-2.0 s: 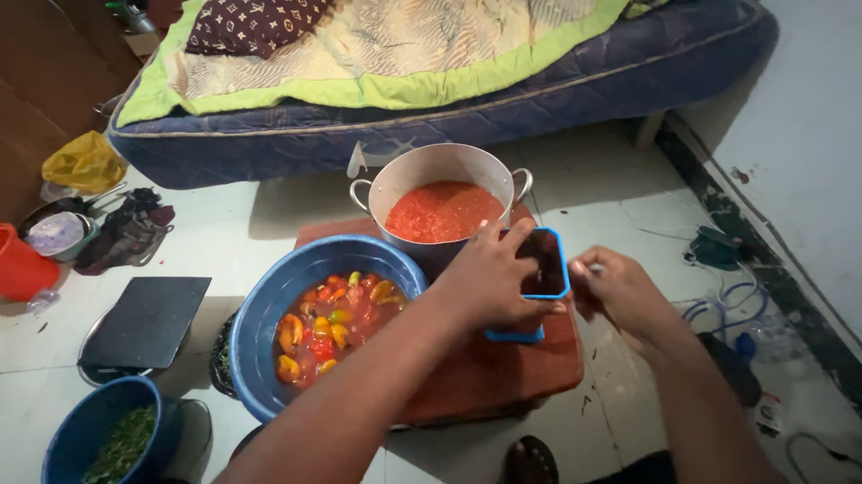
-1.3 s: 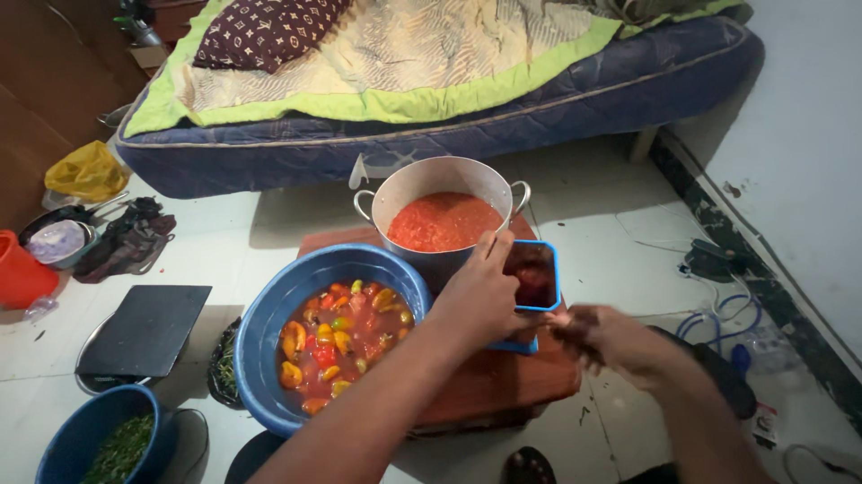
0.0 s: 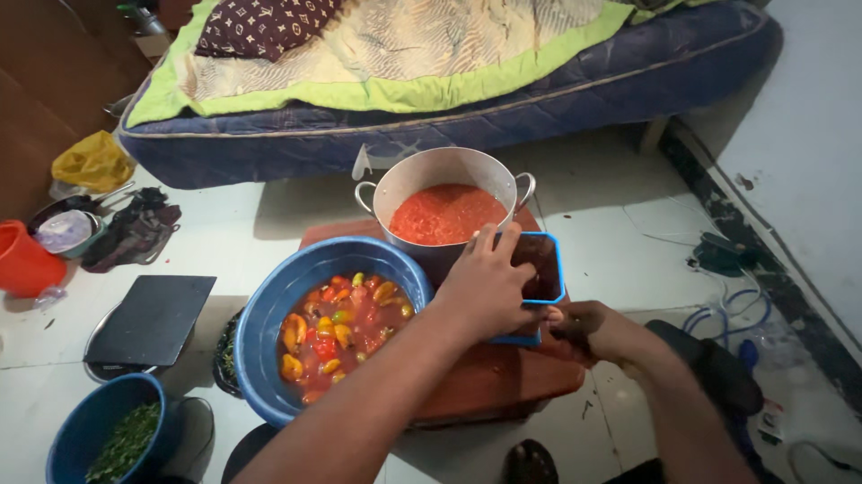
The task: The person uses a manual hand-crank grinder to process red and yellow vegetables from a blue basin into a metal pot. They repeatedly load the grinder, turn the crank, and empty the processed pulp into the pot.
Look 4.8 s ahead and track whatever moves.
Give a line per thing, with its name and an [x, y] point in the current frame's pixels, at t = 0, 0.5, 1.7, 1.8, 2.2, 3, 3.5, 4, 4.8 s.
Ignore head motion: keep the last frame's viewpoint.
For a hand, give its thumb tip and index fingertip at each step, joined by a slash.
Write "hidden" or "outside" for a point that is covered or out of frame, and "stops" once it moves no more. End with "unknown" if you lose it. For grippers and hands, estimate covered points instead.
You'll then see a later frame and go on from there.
left hand: [556, 319]/[525, 276] [548, 319]/[525, 279] [549, 321]/[521, 288] [550, 319]/[521, 287] [535, 319]/[517, 269] [549, 324]/[516, 291] [549, 321]/[509, 284] [545, 324]/[512, 281] [541, 325]/[516, 287]
right hand: [556, 318]/[554, 328] [540, 293]/[545, 294] [569, 262]/[563, 271] [556, 269]/[552, 271] [560, 313]/[564, 335] [569, 308]/[564, 325] [546, 308]/[546, 317] [560, 263]/[558, 273] [555, 267]/[555, 275]

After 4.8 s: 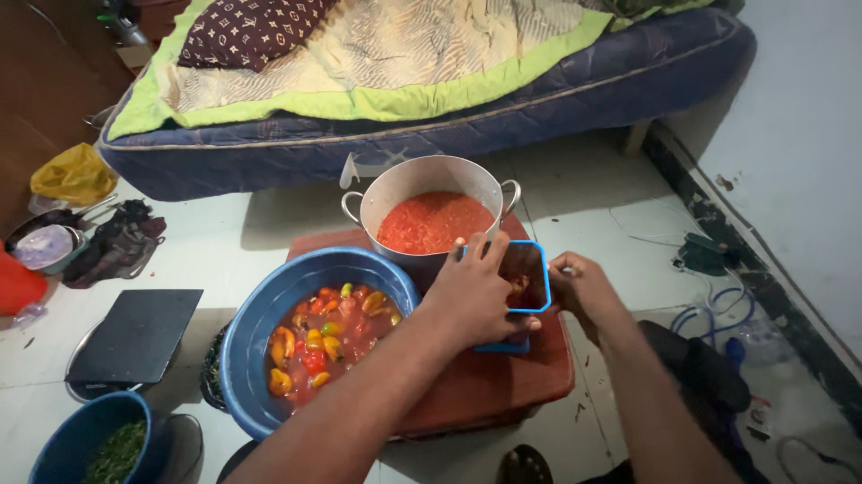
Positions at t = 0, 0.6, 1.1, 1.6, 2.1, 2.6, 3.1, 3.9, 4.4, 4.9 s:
left hand: [535, 332]/[508, 294] [543, 331]/[519, 299] [531, 329]/[514, 301] [537, 326]/[512, 293] [540, 328]/[518, 291] [539, 331]/[517, 298] [531, 326]/[523, 290] [541, 326]/[526, 287] [533, 328]/[530, 279] [529, 335]/[507, 290]
right hand: [547, 271]/[547, 279] [561, 267]/[558, 279] [555, 317]/[561, 332] [544, 312]/[540, 312] [549, 269]/[547, 270] [559, 305]/[561, 324] [545, 312]/[538, 313] [542, 316]/[543, 329] [539, 282]/[538, 288] [563, 270]/[564, 290]

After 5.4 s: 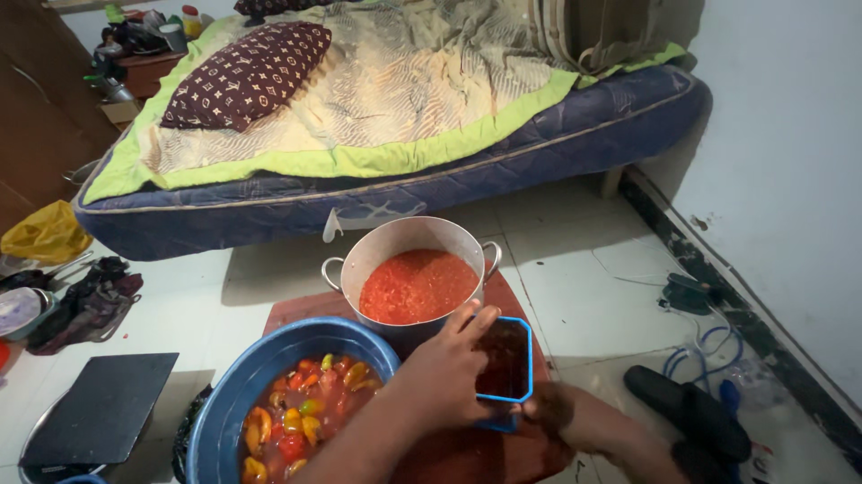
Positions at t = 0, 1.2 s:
right hand: [522, 404]/[512, 412] [527, 331]/[529, 349]

